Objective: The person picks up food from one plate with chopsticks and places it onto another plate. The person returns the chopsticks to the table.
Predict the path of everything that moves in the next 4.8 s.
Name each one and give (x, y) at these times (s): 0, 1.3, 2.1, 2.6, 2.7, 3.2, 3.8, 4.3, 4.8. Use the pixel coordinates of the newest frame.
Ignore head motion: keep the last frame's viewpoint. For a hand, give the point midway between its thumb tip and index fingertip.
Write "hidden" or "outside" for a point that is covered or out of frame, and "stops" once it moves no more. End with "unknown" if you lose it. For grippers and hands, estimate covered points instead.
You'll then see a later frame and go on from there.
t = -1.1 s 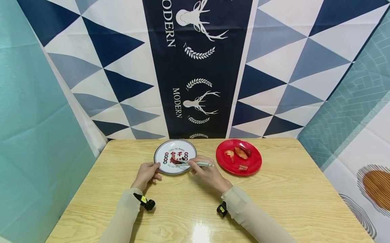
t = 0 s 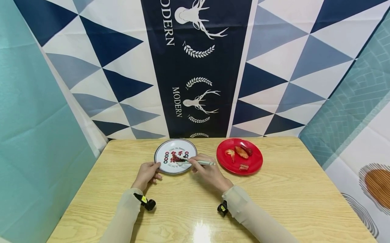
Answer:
pale green chopsticks: (197, 162) (201, 161) (208, 159) (214, 159) (217, 158) (230, 158) (250, 155) (266, 157) (277, 157)
right hand: (195, 163) (199, 162) (208, 159) (215, 157) (218, 157) (231, 155) (251, 152) (267, 153) (277, 154)

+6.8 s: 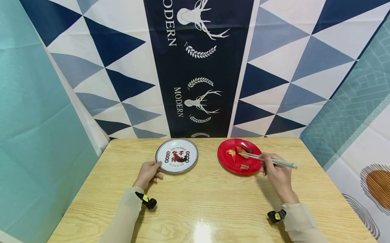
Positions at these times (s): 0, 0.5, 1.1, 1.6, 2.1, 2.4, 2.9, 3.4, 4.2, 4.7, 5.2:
pale green chopsticks: (268, 159) (263, 160) (259, 160) (257, 160) (254, 160) (253, 160) (250, 161) (249, 160) stops
right hand: (268, 156) (264, 157) (259, 157) (257, 158) (254, 159) (253, 160) (249, 161) stops

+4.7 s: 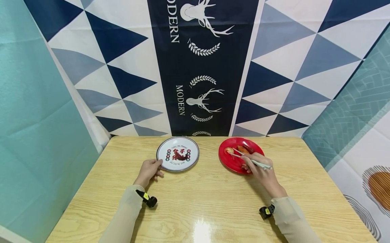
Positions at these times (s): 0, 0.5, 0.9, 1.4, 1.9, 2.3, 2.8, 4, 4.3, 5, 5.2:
pale green chopsticks: (249, 159) (250, 158) (253, 158) (250, 158) (252, 158) (256, 160) (260, 161) (267, 165) (269, 165) (274, 167) (275, 167)
orange shrimp: (229, 151) (232, 152) (230, 151) (229, 150) (230, 151) (231, 150) (234, 150) (238, 152) (239, 152) (242, 153) (243, 153)
right hand: (249, 160) (250, 158) (252, 159) (251, 159) (255, 159) (257, 159) (261, 159) (268, 163) (269, 164) (273, 163) (275, 164)

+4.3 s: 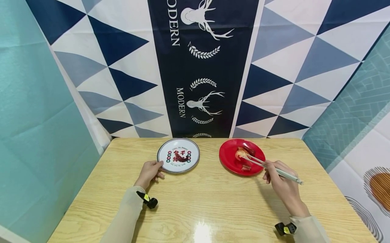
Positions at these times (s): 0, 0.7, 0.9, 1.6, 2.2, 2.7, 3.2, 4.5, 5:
pale green chopsticks: (270, 167) (275, 169) (277, 170) (279, 170) (278, 171) (276, 170) (268, 169) (256, 165) (252, 163)
orange shrimp: (240, 155) (243, 155) (244, 155) (245, 155) (242, 155) (240, 154) (234, 155) (223, 153) (220, 152)
right hand: (270, 166) (274, 166) (276, 167) (278, 167) (276, 167) (275, 166) (268, 166) (256, 163) (253, 161)

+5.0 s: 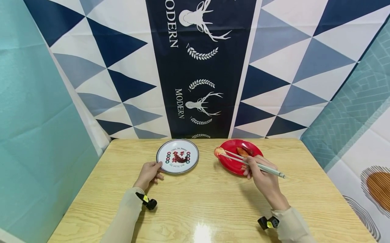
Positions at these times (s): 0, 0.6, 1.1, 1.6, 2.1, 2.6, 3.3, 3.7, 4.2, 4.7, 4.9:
pale green chopsticks: (251, 163) (249, 161) (247, 160) (245, 159) (242, 159) (240, 159) (235, 158) (232, 158) (230, 157) (227, 156) (226, 156)
orange shrimp: (219, 152) (217, 150) (214, 149) (213, 148) (211, 149) (208, 149) (204, 150) (202, 150) (200, 150) (198, 150) (197, 151)
right hand: (251, 160) (250, 158) (247, 157) (245, 156) (242, 156) (240, 156) (236, 155) (233, 156) (231, 155) (227, 154) (226, 154)

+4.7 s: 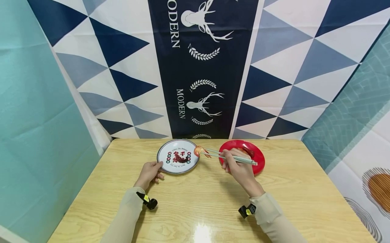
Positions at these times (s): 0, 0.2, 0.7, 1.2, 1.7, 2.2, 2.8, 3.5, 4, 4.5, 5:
pale green chopsticks: (228, 157) (227, 157) (220, 158) (217, 158) (215, 159) (214, 158) (213, 158) (212, 157) stops
orange shrimp: (199, 151) (198, 151) (194, 155) (192, 156) (190, 156) (190, 156) (188, 156) stops
right hand: (228, 154) (227, 155) (220, 157) (217, 158) (215, 158) (214, 157) (213, 157) (212, 155) stops

